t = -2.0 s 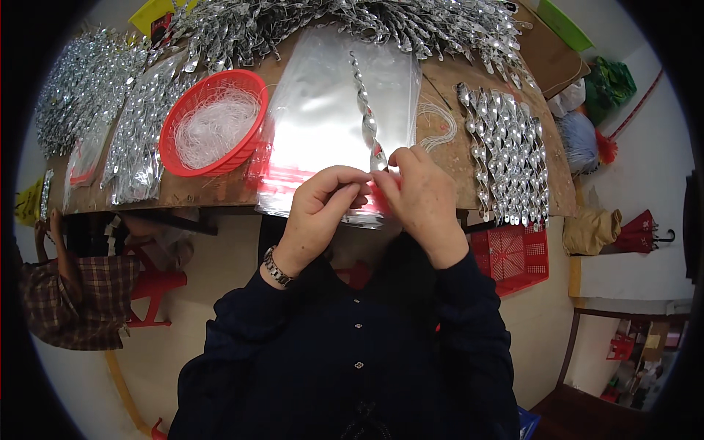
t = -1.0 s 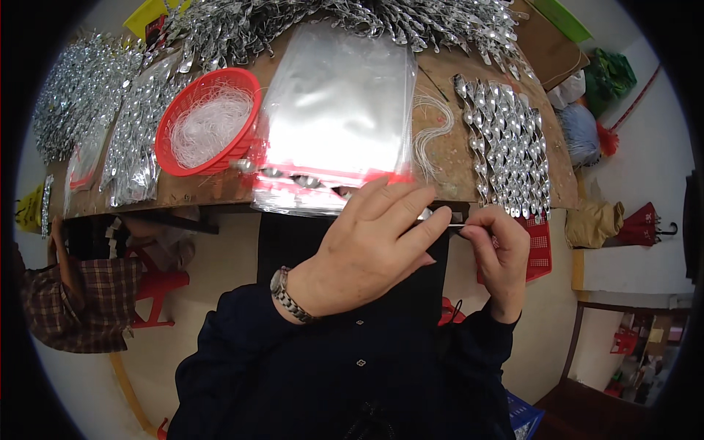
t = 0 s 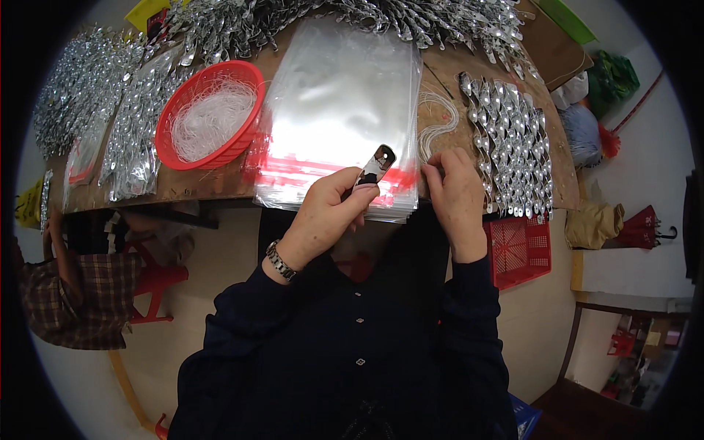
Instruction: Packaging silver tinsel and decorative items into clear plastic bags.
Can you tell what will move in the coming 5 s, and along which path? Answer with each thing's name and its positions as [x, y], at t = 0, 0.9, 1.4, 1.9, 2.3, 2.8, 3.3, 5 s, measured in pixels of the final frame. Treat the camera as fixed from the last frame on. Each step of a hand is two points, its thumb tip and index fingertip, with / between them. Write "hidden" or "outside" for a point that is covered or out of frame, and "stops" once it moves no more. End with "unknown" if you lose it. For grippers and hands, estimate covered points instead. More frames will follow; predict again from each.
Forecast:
silver twisted spiral ornament: [364, 185] [363, 183] [363, 182] [373, 225] [382, 227] [378, 173] [361, 183] [358, 237]
thin white string: hidden hidden [432, 157] [430, 163] [429, 158] [421, 167] [394, 195] hidden
right hand: [431, 165]/[438, 164] [434, 165]/[439, 167] [445, 161]/[446, 162] [446, 163]/[436, 158] [437, 167]/[424, 163] [438, 174]/[437, 150] [405, 194]/[405, 189] unknown

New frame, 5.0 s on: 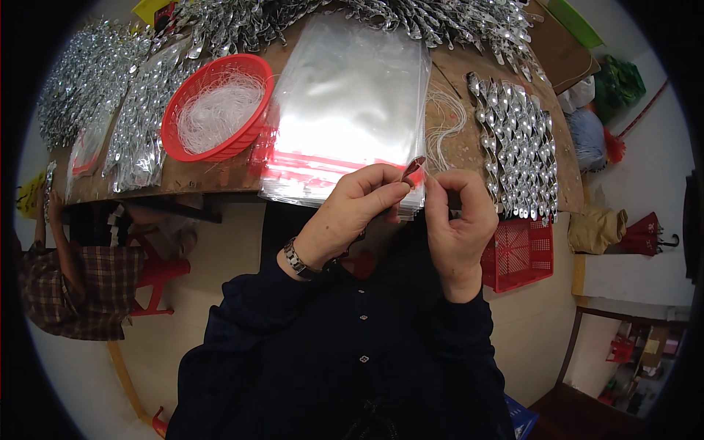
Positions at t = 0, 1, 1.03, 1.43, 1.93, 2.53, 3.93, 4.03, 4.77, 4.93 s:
silver twisted spiral ornament: [364, 233] [363, 234] [363, 234] [363, 235] [366, 236] [414, 193] [423, 251] [426, 250] [416, 244] [417, 245]
thin white string: hidden [426, 177] [425, 177] [425, 175] [425, 179] [425, 184] [452, 213] [452, 205] [442, 212] [444, 214]
left hand: [401, 186]/[414, 184] [398, 186]/[411, 184] [398, 186]/[411, 184] [399, 187]/[412, 185] [403, 192]/[413, 187] [415, 202]/[419, 199] [438, 211]/[444, 217] [435, 199]/[443, 206] [422, 215]/[438, 205] [423, 217]/[437, 211]

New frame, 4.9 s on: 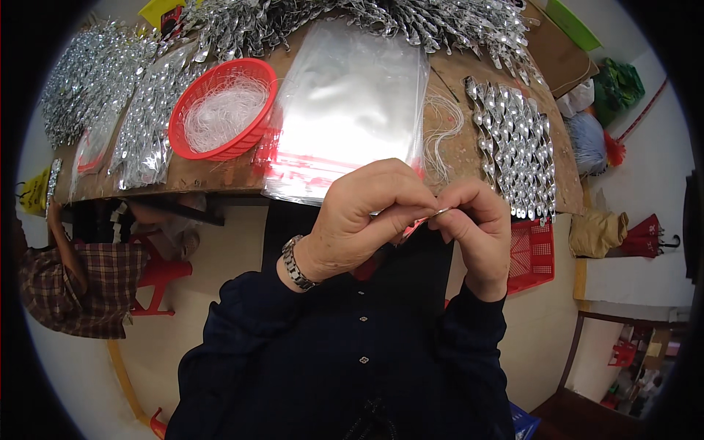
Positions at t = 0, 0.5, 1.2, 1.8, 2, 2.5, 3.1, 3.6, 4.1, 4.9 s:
silver twisted spiral ornament: [408, 231] [436, 233] [547, 224] [378, 120] [370, 113] stops
thin white string: [438, 209] hidden hidden [378, 170] [387, 182] [397, 196] [385, 188] [384, 181] [386, 182] [397, 189]
left hand: [418, 212]/[431, 206] [446, 208]/[455, 209] [522, 210]/[540, 200] [364, 155]/[365, 156] [356, 146]/[357, 151] [339, 136]/[348, 142] [349, 153]/[353, 162] [368, 166]/[371, 168] unknown
right hand: [439, 212]/[441, 210] [454, 228]/[457, 219] [521, 214]/[547, 203] [413, 195]/[413, 174] [419, 209]/[414, 193] [437, 235]/[428, 227] [418, 200]/[416, 197] [402, 188]/[402, 178] [390, 188]/[389, 175] [406, 182]/[404, 181]

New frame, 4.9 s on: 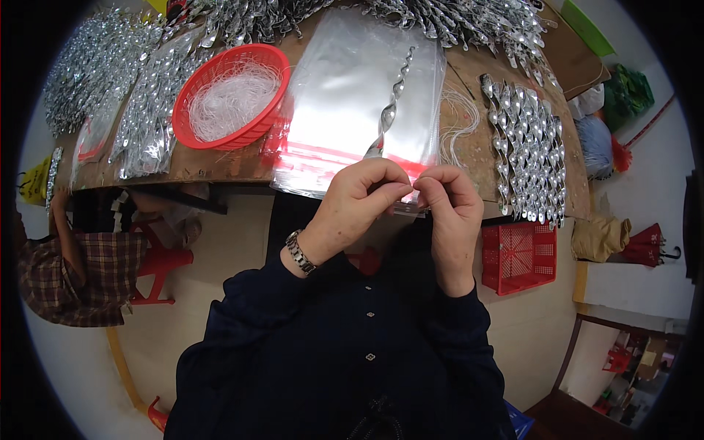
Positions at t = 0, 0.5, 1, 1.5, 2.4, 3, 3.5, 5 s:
thin white string: [414, 187] [408, 182] [409, 183] [410, 183] [410, 184] [415, 185] [413, 181] [426, 150]
left hand: [406, 187]/[408, 188] [393, 172]/[397, 173] [396, 175]/[402, 177] [400, 178]/[405, 178] [400, 181]/[404, 180] [399, 183]/[406, 183] [401, 188]/[405, 185] [404, 157]/[408, 154]
right hand: [423, 181]/[421, 179] [420, 185]/[418, 184] [418, 188]/[418, 186] [417, 190]/[417, 189] [412, 191]/[412, 191] [424, 186]/[426, 169] [423, 182]/[426, 176] [456, 162]/[449, 164]

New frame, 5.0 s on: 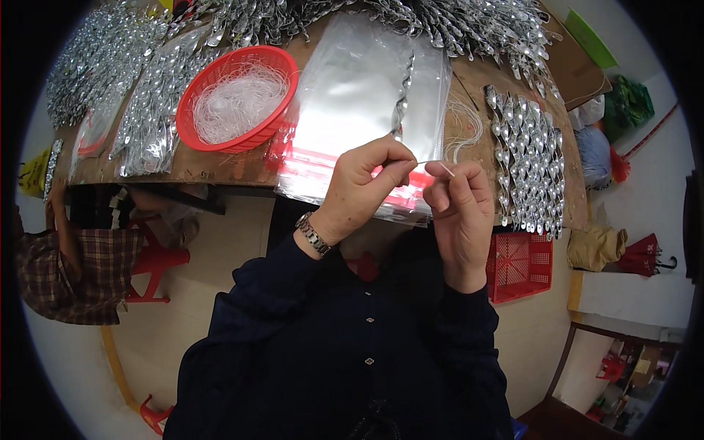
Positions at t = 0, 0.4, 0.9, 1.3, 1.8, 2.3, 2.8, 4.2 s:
thin white string: [431, 162] [430, 164] [418, 165] [414, 170] [419, 172] stops
left hand: [409, 167]/[412, 164] [408, 172]/[414, 170] [410, 175]/[417, 173] [409, 176]/[415, 176] [408, 175]/[415, 177] [411, 182]/[417, 185] [412, 184]/[415, 192] [410, 180]/[416, 181]
right hand: [460, 174]/[453, 176] [442, 183]/[439, 182] [425, 193]/[425, 187] [417, 196]/[417, 189] [427, 183]/[429, 180] stops

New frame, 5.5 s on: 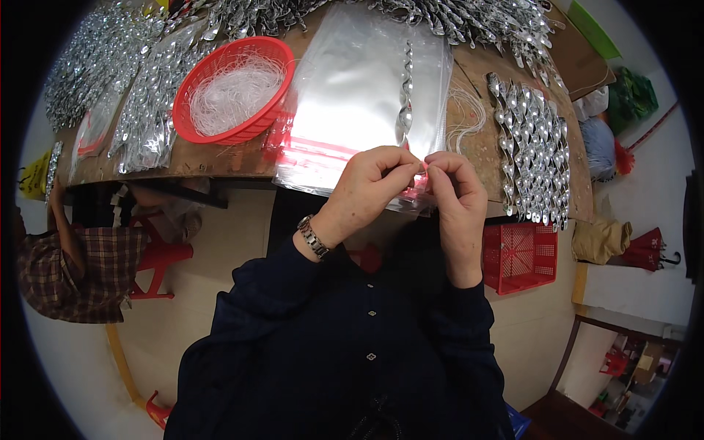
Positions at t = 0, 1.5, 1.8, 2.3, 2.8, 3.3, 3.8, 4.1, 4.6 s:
silver twisted spiral ornament: [406, 103] [406, 103] [410, 109] [414, 111] [375, 101] [376, 93] [493, 188] [519, 208] [549, 157]
thin white string: [425, 165] [430, 171] [451, 164] [441, 171] [458, 153] [453, 157] [446, 196] [479, 176] hidden
left hand: [412, 169]/[418, 168] [418, 175]/[421, 172] [406, 167]/[407, 169] [420, 178]/[422, 176] [369, 154]/[371, 154] [346, 153]/[350, 151] [411, 212]/[420, 210] [453, 171]/[477, 164] [462, 172]/[474, 166]
right hand: [433, 170]/[429, 167] [441, 165]/[435, 167] [516, 163]/[504, 165] [484, 154]/[470, 163] [557, 155]/[547, 159] [552, 157]/[545, 166] [496, 197]/[500, 171] [524, 215]/[530, 209] [549, 152]/[549, 156]

